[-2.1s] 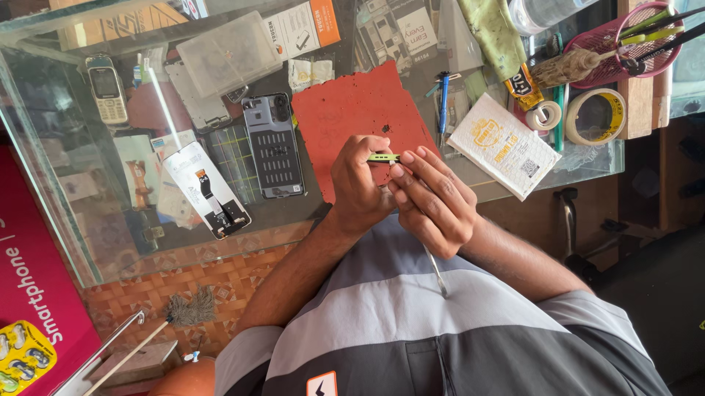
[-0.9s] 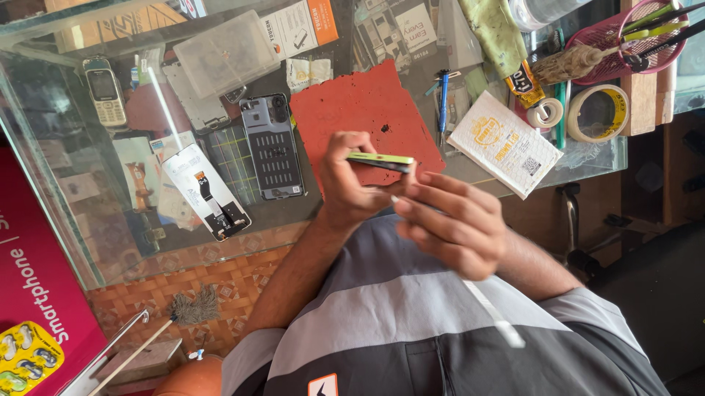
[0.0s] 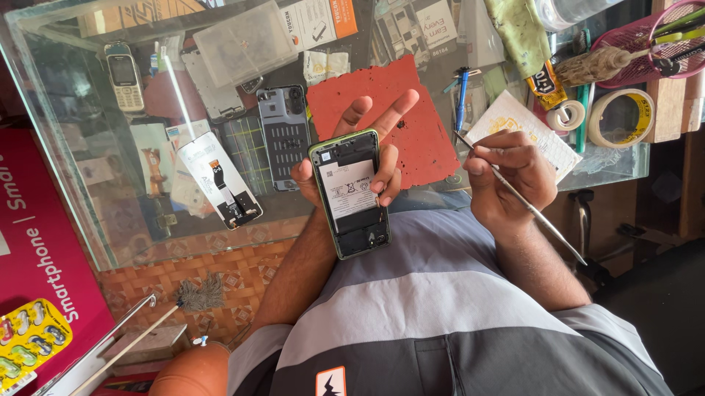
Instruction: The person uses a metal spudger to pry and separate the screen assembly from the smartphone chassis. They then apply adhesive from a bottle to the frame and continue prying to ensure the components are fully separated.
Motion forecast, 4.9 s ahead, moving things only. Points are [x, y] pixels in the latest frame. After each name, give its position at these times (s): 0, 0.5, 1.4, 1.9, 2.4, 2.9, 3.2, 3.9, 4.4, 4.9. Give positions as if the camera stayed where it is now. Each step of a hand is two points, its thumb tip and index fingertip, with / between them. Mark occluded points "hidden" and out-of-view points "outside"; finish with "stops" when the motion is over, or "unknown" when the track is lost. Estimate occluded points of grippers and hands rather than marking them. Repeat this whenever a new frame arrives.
smartphone body with exposed battery: [350, 195] [353, 197] [374, 205] [382, 203] [385, 203] [383, 205] [386, 208] [386, 212] stops
green-edged phone frame: [350, 195] [353, 197] [374, 205] [382, 203] [385, 203] [383, 205] [386, 208] [386, 212] stops
metal spudger: [520, 198] [504, 199] [439, 192] [456, 179] [490, 164] [531, 156] [506, 168] [514, 170] [519, 145] [522, 162]
small black phone component: hidden hidden hidden hidden [425, 127] [483, 89] [462, 82] stops
left hand: [300, 163]/[364, 96] [296, 147]/[358, 94] [336, 151]/[402, 117] [355, 139]/[423, 126] [354, 142]/[433, 133] [345, 148]/[450, 125] [353, 159]/[446, 123] [349, 167]/[436, 129] [354, 166]/[444, 134] [355, 173]/[446, 141]
right hand: [473, 158]/[485, 156] [460, 159]/[474, 158] [400, 175]/[399, 149] [416, 153]/[418, 140] [440, 131]/[444, 130] [483, 102]/[498, 98] [485, 108]/[482, 95] [460, 172]/[468, 167] [454, 166]/[454, 158] [467, 169]/[474, 168]

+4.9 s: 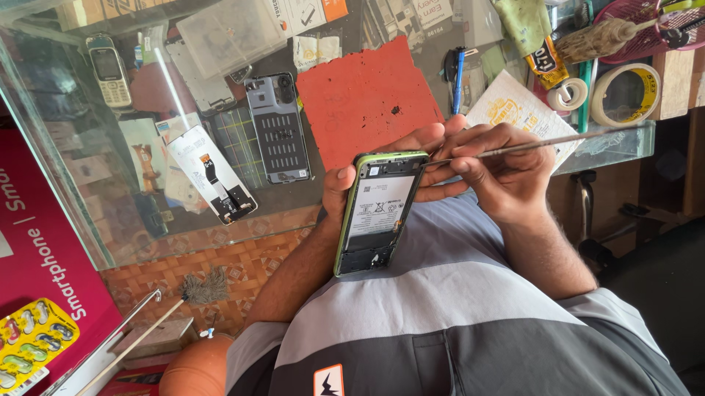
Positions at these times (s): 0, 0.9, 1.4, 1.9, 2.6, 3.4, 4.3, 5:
smartphone body with exposed battery: [379, 211] [378, 210] [384, 213] [385, 212] [382, 209] [393, 156] [396, 156] [357, 127]
green-edged phone frame: [379, 211] [378, 210] [384, 213] [385, 212] [382, 209] [399, 143] [397, 144] [358, 123]
metal spudger: [518, 147] [536, 141] [450, 223] [416, 197] [441, 228] [452, 181] [462, 198] [418, 207]
left hand: [341, 168]/[437, 129] [340, 172]/[430, 122] [359, 186]/[429, 127] [363, 180]/[432, 129] [348, 170]/[429, 132] [437, 186]/[402, 115] [369, 161]/[354, 148] [389, 151]/[362, 112]
right hand: [461, 157]/[468, 156] [506, 160]/[485, 166] [420, 171]/[424, 160] [411, 177]/[430, 169] [428, 189]/[428, 182] [435, 157]/[427, 136] [450, 157]/[439, 137] [418, 176]/[403, 153]

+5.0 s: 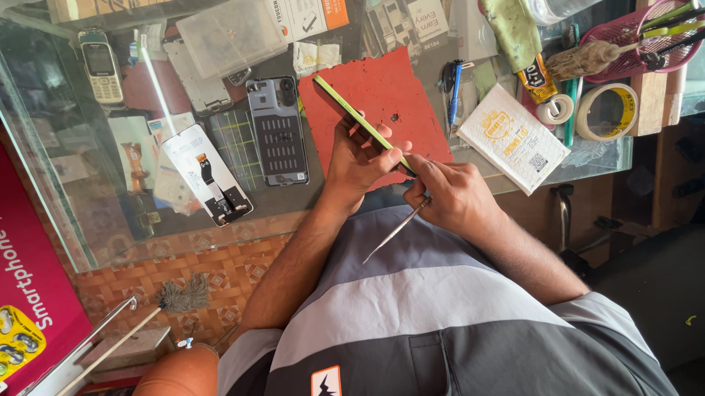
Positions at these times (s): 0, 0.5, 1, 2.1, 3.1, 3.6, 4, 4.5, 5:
smartphone body with exposed battery: [363, 128] [359, 130] [378, 132] [389, 141] [365, 128] [372, 173] [375, 172] [377, 175] [379, 176]
green-edged phone frame: [365, 124] [360, 124] [380, 130] [390, 136] [365, 125] [380, 176] [389, 178] [387, 187] [389, 187]
metal spudger: [421, 207] [421, 199] [420, 174] [435, 185] [426, 197] [426, 109] [495, 103] [455, 97] [452, 85]
left hand: [393, 153]/[366, 115] [388, 160]/[358, 106] [416, 175]/[361, 111] [406, 181]/[355, 118] [399, 168]/[339, 98] [362, 187]/[398, 132] [378, 196]/[402, 131] [380, 197]/[407, 134] [379, 194]/[408, 137]
right hand: [422, 177]/[409, 154] [415, 174]/[408, 155] [408, 142]/[401, 111] [424, 135]/[416, 106] [395, 156]/[393, 117] [430, 131]/[425, 118] [446, 119]/[460, 103] [410, 123]/[428, 103] [408, 124]/[422, 101]

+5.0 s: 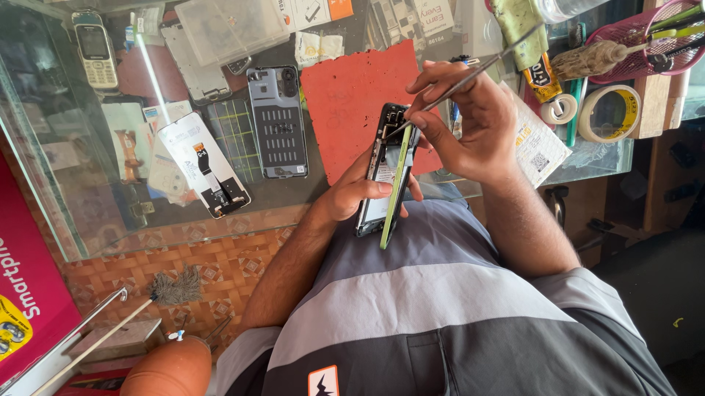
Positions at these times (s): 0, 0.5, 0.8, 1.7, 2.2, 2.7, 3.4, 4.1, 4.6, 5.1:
smartphone body with exposed battery: [383, 171] [385, 172] [383, 159] [326, 144] [269, 159] [251, 179] [364, 151] [383, 142] stops
green-edged phone frame: [399, 181] [403, 177] [406, 168] [357, 120] [381, 94] [290, 134] [282, 141] stops
metal spudger: [464, 80] [433, 70] [445, 56] [390, 148] [386, 95] [309, 130] [389, 142] [395, 100] [399, 98] [395, 106]
left hand: [384, 189]/[413, 132] [386, 191]/[422, 128] [372, 172]/[419, 124] [336, 153]/[335, 117] [274, 160]/[266, 121] [249, 193]/[230, 133] [358, 172]/[332, 80] [388, 144]/[368, 74] [386, 142]/[365, 77] [385, 129]/[366, 73]
right hand: [416, 118]/[433, 96] [419, 94]/[427, 73] [443, 60]/[442, 43] [389, 160]/[395, 153] [395, 121]/[386, 130] [322, 154]/[315, 162] [379, 158]/[372, 122] [395, 110]/[406, 98] [395, 112]/[408, 102] [397, 119]/[405, 106]

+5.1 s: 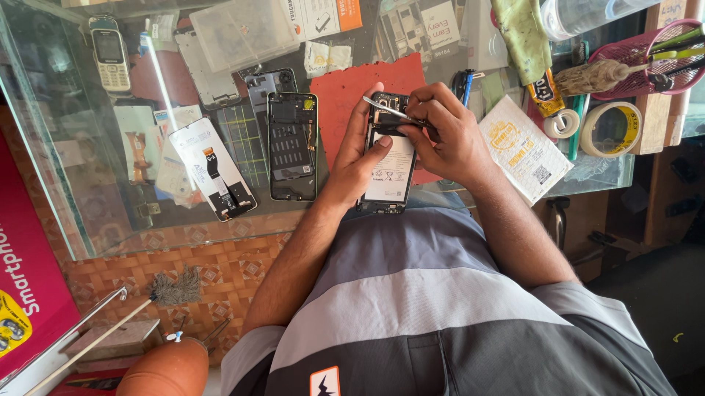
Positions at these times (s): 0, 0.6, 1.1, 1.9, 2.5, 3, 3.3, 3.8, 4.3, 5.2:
smartphone body with exposed battery: [389, 154] [401, 161] [397, 165] [392, 162] [388, 166] [390, 167] [389, 166] [390, 169] [391, 171] [395, 172]
metal spudger: [403, 116] [419, 88] [417, 91] [519, 58] [487, 170] [477, 168] [483, 152] [487, 164] [491, 180] [557, 184]
left hand: [392, 137]/[376, 83] [392, 159]/[374, 90] [384, 133]/[373, 91] [377, 129]/[374, 95] [372, 130]/[373, 92] [374, 133]/[369, 96] [370, 134]/[369, 100] [376, 137]/[367, 92] [378, 147]/[359, 87] [384, 162]/[357, 98]
right hand: [405, 129]/[413, 117] [417, 108]/[414, 108] [413, 109]/[411, 112] [499, 92]/[482, 88] [464, 158]/[465, 153] [442, 151]/[443, 145] [445, 143]/[443, 140] [458, 163]/[452, 155] [461, 182]/[457, 172] [539, 188]/[513, 183]

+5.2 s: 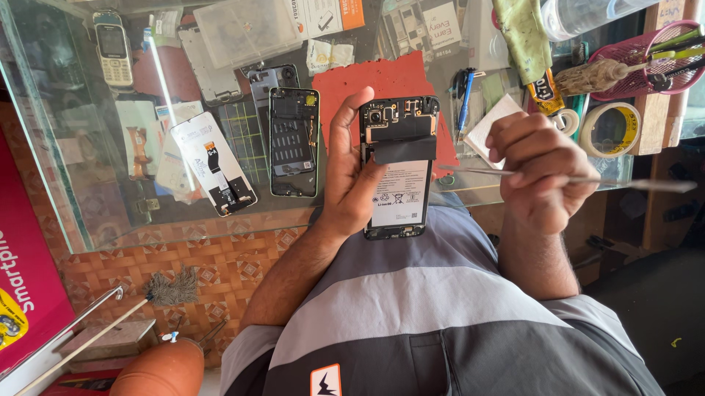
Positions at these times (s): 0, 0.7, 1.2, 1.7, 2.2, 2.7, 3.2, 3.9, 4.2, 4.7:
metal spudger: [562, 178] [463, 162] [467, 120] [459, 120] [523, 166] [482, 201] [483, 226] [479, 215] [481, 202] [496, 194]
left hand: [388, 156]/[362, 92] [397, 165]/[380, 107] [412, 153]/[388, 93] [415, 149]/[389, 97] [389, 129]/[364, 90] [392, 129]/[365, 89] [394, 147]/[366, 94] [390, 143]/[365, 90] [390, 142]/[367, 91] [393, 146]/[372, 91]
right hand: [544, 182]/[518, 177] [452, 156]/[445, 143] [442, 126]/[451, 136] [435, 127]/[444, 134] [510, 168]/[498, 154] [466, 184]/[466, 179] [447, 212]/[466, 204] [455, 186]/[461, 186] [461, 176]/[458, 175] [480, 168]/[473, 181]

